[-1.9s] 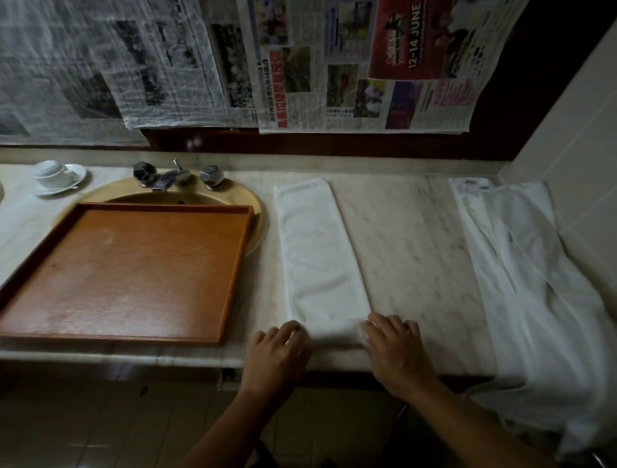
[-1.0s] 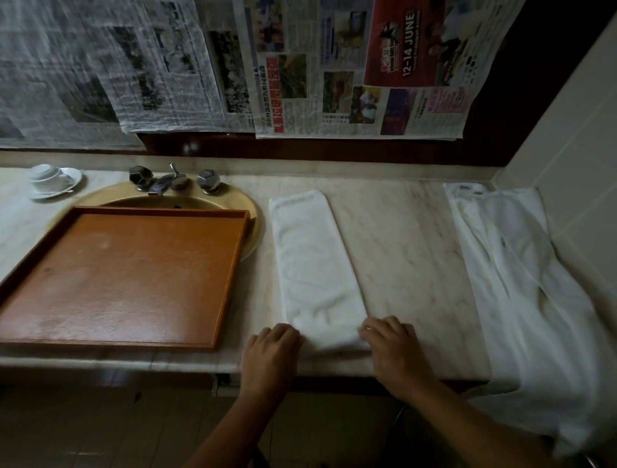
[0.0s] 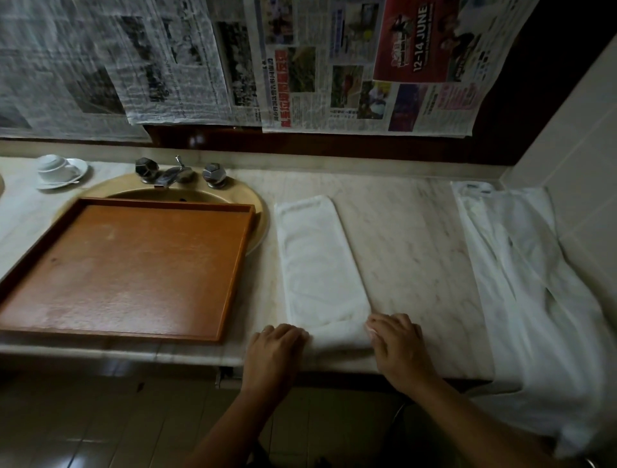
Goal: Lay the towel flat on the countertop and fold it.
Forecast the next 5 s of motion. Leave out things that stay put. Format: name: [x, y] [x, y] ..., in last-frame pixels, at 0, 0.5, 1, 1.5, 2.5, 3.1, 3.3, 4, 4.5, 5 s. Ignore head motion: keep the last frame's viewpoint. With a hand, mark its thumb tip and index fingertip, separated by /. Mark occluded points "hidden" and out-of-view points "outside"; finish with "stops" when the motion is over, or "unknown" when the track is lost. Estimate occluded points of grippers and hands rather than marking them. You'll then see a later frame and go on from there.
white hand towel: [321, 276] [322, 280] [323, 280] [321, 280] [322, 284] [324, 293] [323, 292] [325, 299] [323, 294] [326, 305]
left hand: [305, 339]/[305, 337] [305, 328]/[300, 345] [310, 359]/[303, 343] [304, 327]/[299, 328] [305, 320]/[293, 315] [306, 341]/[298, 325] [307, 327]/[298, 323] [306, 342]/[300, 328] [304, 333]/[304, 337] [307, 333]/[300, 323]
right hand: [373, 336]/[367, 330] [366, 326]/[368, 321] [369, 342]/[366, 330] [361, 317]/[370, 320] [361, 318]/[368, 310] [367, 334]/[365, 322] [363, 322]/[367, 316] [370, 336]/[367, 323] [372, 326]/[365, 320] [364, 329]/[363, 321]

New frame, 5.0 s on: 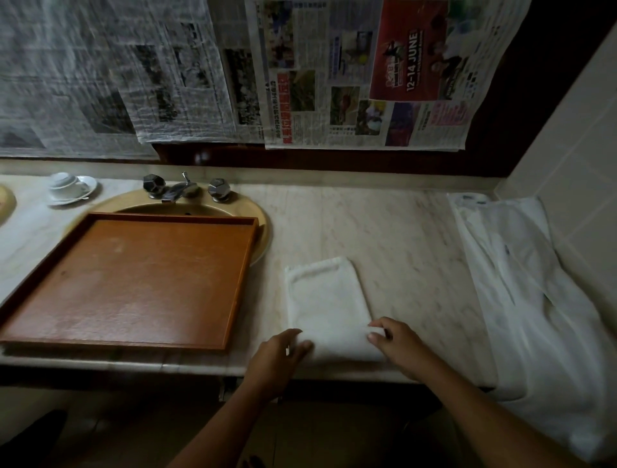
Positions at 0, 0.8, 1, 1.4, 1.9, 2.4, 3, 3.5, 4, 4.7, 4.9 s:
white hand towel: [330, 313] [330, 320] [331, 319] [328, 316] [330, 320] [327, 311] [326, 314] [323, 310] [326, 322] [329, 327] [329, 327]
left hand: [312, 340]/[304, 331] [310, 353]/[304, 337] [305, 339]/[300, 329] [313, 349]/[310, 348] [306, 340]/[302, 328] [308, 339]/[305, 335] [304, 332]/[296, 324] [300, 324]/[298, 312] [302, 328]/[296, 318] [304, 344]/[296, 320] [299, 320]/[296, 320]
right hand: [367, 336]/[366, 329] [370, 347]/[369, 334] [365, 330]/[368, 326] [370, 334]/[367, 324] [364, 330]/[368, 326] [366, 330]/[360, 323] [358, 319]/[356, 312] [360, 312]/[353, 304] [354, 317]/[350, 306] [358, 333]/[356, 311] [359, 315]/[360, 309]

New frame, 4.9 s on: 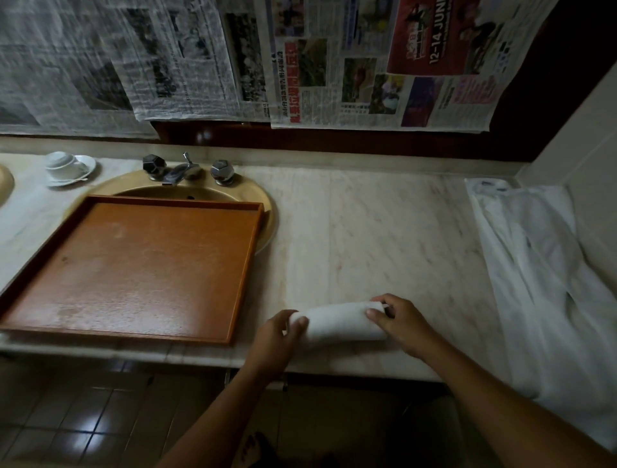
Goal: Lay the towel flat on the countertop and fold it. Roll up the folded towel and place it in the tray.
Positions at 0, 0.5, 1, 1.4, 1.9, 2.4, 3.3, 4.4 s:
white hand towel: [337, 323] [338, 317] [336, 289] [263, 230] [230, 224] [235, 229] stops
white hand towel: [554, 299] [554, 299] [554, 299] [554, 299] [554, 299] [554, 299] [554, 299] [519, 303]
left hand: [306, 315]/[303, 314] [306, 307]/[288, 325] [306, 278]/[301, 289] [228, 238]/[231, 246] [217, 235]/[223, 255] [219, 237]/[214, 257] [305, 185]/[301, 189] [476, 208]/[469, 213]
right hand: [368, 310]/[369, 304] [365, 295]/[383, 308] [362, 277]/[370, 293] [286, 200]/[294, 207] [222, 188]/[242, 194] [233, 194]/[246, 195] [338, 195]/[346, 200] [533, 194]/[528, 200]

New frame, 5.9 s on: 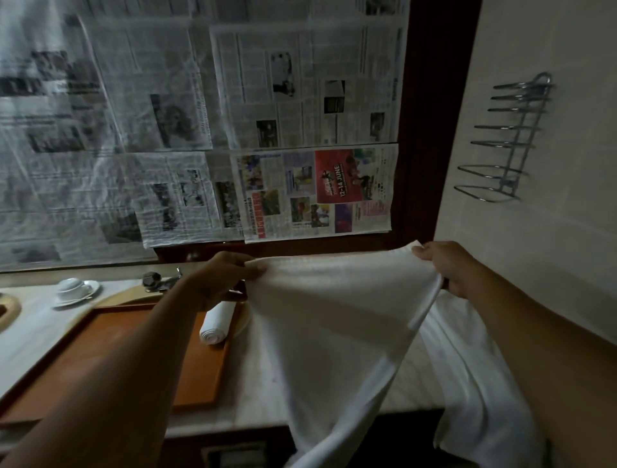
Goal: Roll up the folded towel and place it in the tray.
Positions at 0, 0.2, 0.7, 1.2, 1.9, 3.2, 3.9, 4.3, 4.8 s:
white hand towel: [339, 338] [349, 358] [346, 376] [338, 343] [332, 335] [330, 338] [333, 357] [332, 359] [329, 354]
left hand: [264, 269]/[267, 271] [274, 268]/[275, 271] [269, 278]/[270, 281] [269, 262]/[271, 265] [311, 304]/[297, 292] [310, 282]/[299, 274] [312, 318]/[302, 305] [308, 341]/[296, 323] [335, 336]/[321, 341]
right hand: [414, 250]/[412, 254] [426, 259]/[423, 259] [427, 275]/[425, 279] [395, 255]/[390, 260] [345, 298]/[351, 293] [338, 278]/[345, 269] [343, 314]/[351, 302] [355, 341]/[364, 326] [371, 337]/[374, 333]

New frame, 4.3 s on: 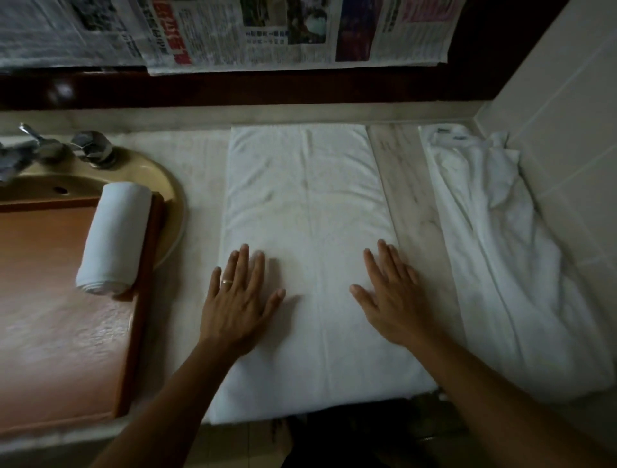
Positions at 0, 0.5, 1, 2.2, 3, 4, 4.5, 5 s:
white hand towel: [313, 280] [310, 270] [310, 270] [284, 252] [282, 243] [276, 240] [273, 242] [269, 251]
left hand: [279, 291]/[257, 251] [323, 288]/[299, 286] [388, 230]/[370, 238] [316, 191]/[322, 209] [225, 213]/[213, 233] [209, 221]/[203, 243] [234, 155]/[230, 149] [243, 181]/[235, 157]
right hand: [355, 287]/[369, 252] [380, 278]/[383, 264] [373, 183]/[376, 185] [323, 100]/[319, 100] [237, 127]/[241, 125] [221, 130]/[226, 130] [250, 145]/[252, 132] [254, 173]/[264, 151]

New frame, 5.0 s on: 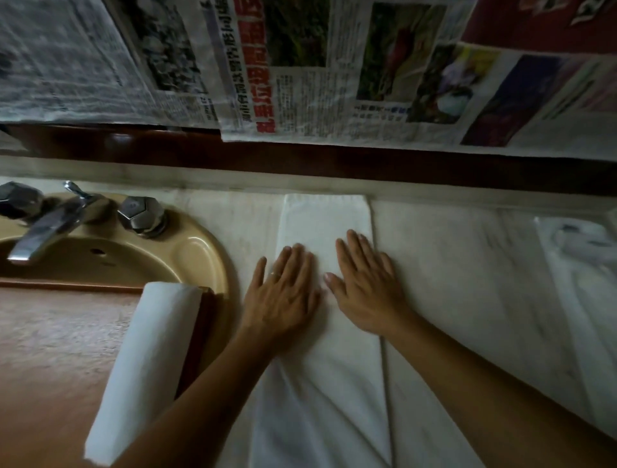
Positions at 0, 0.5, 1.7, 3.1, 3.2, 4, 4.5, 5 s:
white hand towel: [326, 352] [330, 380] [338, 422] outside [348, 454] [336, 441] stops
left hand: [318, 285]/[308, 246] [298, 327]/[291, 287] [328, 394]/[310, 333] outside outside outside outside outside
right hand: [330, 270]/[341, 236] [349, 302]/[362, 271] [340, 345]/[348, 301] [320, 389]/[326, 395] [284, 419]/[294, 421] [260, 462]/[250, 457] outside [292, 436]/[285, 379]

